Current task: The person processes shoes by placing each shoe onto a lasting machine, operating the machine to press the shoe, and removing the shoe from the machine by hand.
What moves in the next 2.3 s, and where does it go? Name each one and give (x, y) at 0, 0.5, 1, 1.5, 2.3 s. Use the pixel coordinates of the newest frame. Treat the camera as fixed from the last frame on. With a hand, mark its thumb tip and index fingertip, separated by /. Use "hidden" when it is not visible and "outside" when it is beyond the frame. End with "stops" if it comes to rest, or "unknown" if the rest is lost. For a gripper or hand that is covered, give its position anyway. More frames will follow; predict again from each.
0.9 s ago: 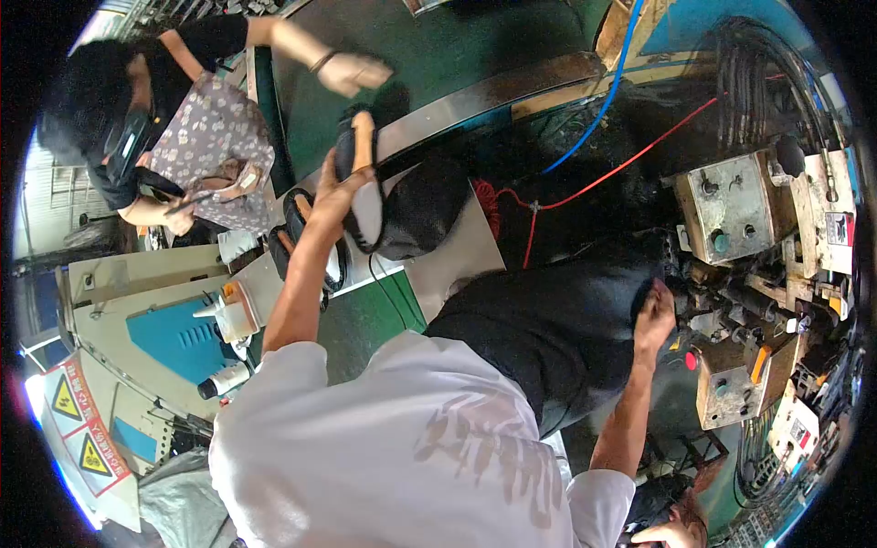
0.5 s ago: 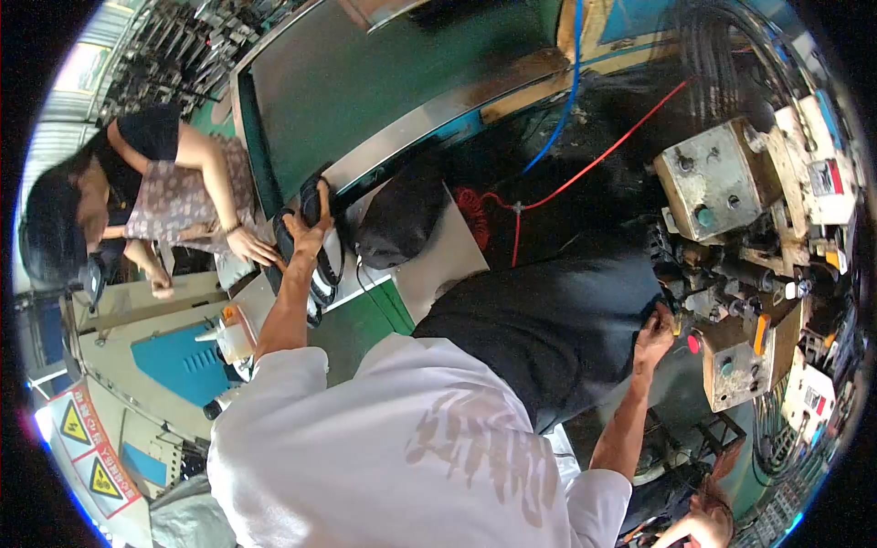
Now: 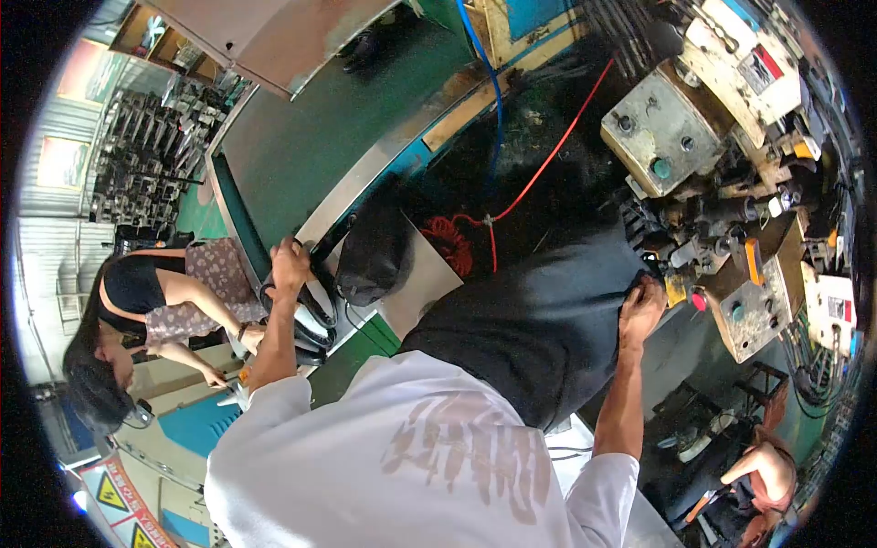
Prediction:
left hand: (303, 250)/(293, 236) (602, 88)/(612, 68) (674, 32)/(667, 10) (676, 30)/(659, 8) (687, 41)/(675, 22)
right hand: (637, 289)/(644, 277) (643, 297)/(652, 289) (645, 300)/(653, 300) (646, 306)/(653, 306) (772, 219)/(797, 228)

